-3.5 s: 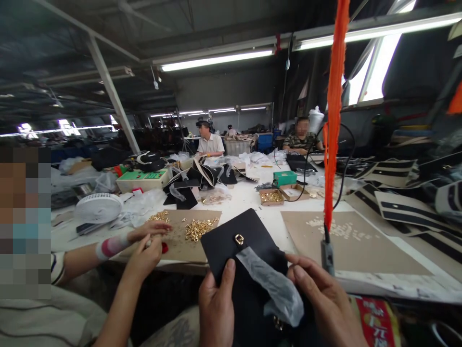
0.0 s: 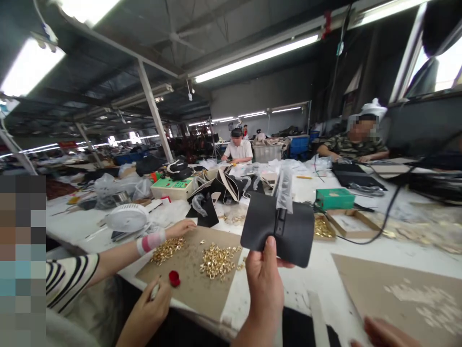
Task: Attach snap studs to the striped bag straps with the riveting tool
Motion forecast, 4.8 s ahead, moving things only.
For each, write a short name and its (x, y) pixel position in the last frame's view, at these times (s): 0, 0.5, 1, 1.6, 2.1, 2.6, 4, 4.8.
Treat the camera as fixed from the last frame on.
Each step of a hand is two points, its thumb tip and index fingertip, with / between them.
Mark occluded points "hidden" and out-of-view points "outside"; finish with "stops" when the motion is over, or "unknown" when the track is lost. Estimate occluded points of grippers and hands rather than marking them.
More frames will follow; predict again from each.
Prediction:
striped beige and black bag panel: (279, 229) hidden outside outside outside outside outside outside
gold snap stud: hidden hidden hidden hidden (244, 262) hidden (279, 323) (279, 345)

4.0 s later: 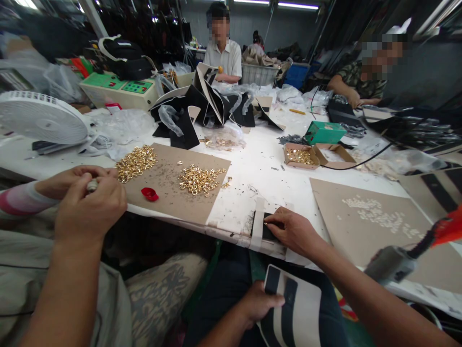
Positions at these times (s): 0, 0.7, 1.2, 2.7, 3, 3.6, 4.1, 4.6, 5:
striped beige and black bag panel: (291, 308) (302, 334) outside (286, 299) (273, 285) (271, 274) (273, 262) (272, 254) (273, 254)
gold snap stud: (266, 224) (265, 238) (274, 256) hidden hidden hidden hidden hidden hidden
right hand: (270, 225)/(264, 224) (267, 231)/(263, 226) (350, 302)/(337, 261) unknown

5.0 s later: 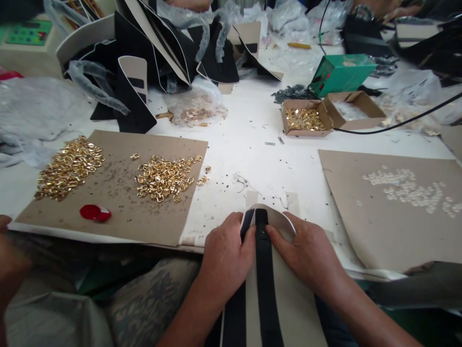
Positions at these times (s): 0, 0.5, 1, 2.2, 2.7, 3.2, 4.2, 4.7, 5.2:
striped beige and black bag panel: (271, 287) (269, 291) (271, 301) (270, 253) (268, 314) (269, 311) (267, 326) (266, 306) (271, 314)
gray riveting tool: (422, 286) (422, 286) (422, 286) (422, 286) (422, 286) (422, 286) (422, 286) (421, 295) (391, 270)
left hand: (250, 227)/(252, 226) (249, 226)/(246, 214) (262, 239)/(264, 227) (259, 232)/(256, 219) (264, 247)/(264, 234) (266, 248)/(264, 235) (266, 246)/(263, 232) (263, 249)/(265, 237) (265, 251)/(265, 239)
right hand: (270, 226)/(268, 218) (270, 226)/(270, 224) (271, 226)/(270, 219) (421, 208)/(410, 207) unknown

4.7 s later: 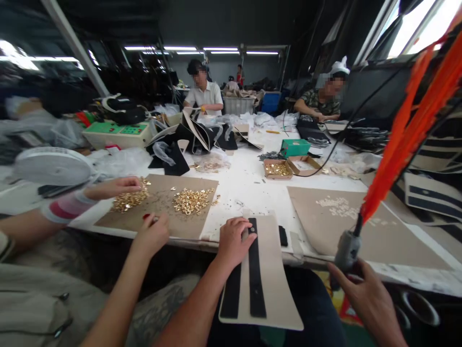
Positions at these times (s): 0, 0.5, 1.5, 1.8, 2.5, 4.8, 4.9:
gray riveting tool: (345, 256) (317, 234) (265, 193) (278, 196) (315, 206) (357, 252) (357, 252)

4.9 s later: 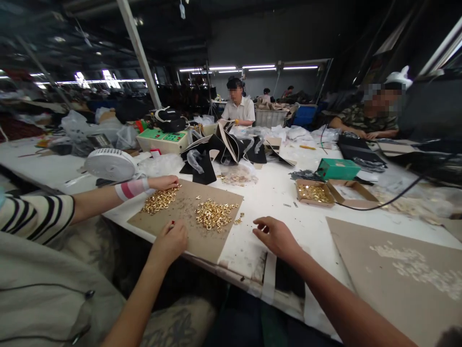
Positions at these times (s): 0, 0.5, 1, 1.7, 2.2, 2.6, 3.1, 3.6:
gold snap stud: hidden (244, 214) hidden hidden (281, 266) stops
left hand: (188, 224)/(187, 240) (192, 226)/(193, 231) (179, 228)/(179, 229) unknown
right hand: (256, 229)/(254, 223) (246, 213)/(245, 215) (285, 258)/(285, 260) (284, 272)/(280, 268) (288, 270)/(282, 272) (286, 268)/(282, 272) (286, 269)/(281, 268) (292, 271)/(285, 261)

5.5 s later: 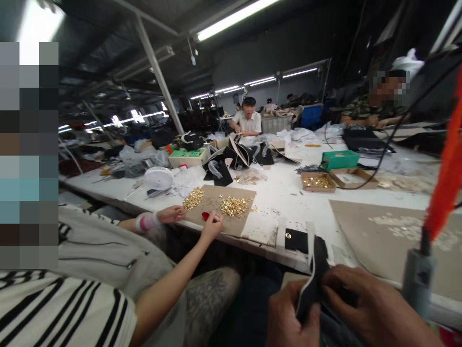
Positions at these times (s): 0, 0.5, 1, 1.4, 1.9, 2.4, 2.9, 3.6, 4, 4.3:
striped beige and black bag panel: (312, 294) (302, 266) (305, 264) (306, 264) (302, 268) (297, 252) (341, 281) (318, 310) (299, 277) (295, 268)
left hand: (310, 304)/(318, 291) (307, 283)/(302, 271) (300, 275)/(292, 258) (304, 275)/(295, 259) (279, 244)/(281, 238) (305, 268)/(286, 247) (370, 312)/(341, 256) (300, 261)/(295, 258) (286, 231)/(283, 233) (284, 228)/(282, 229)
right hand: (325, 285)/(325, 293) (338, 286)/(338, 291) (420, 328)/(431, 346) (430, 306)/(435, 308) (358, 275)/(344, 262) (371, 290)/(364, 269) (359, 280)/(344, 277) (307, 259)/(310, 267) (296, 230)/(300, 238) (294, 228)/(298, 234)

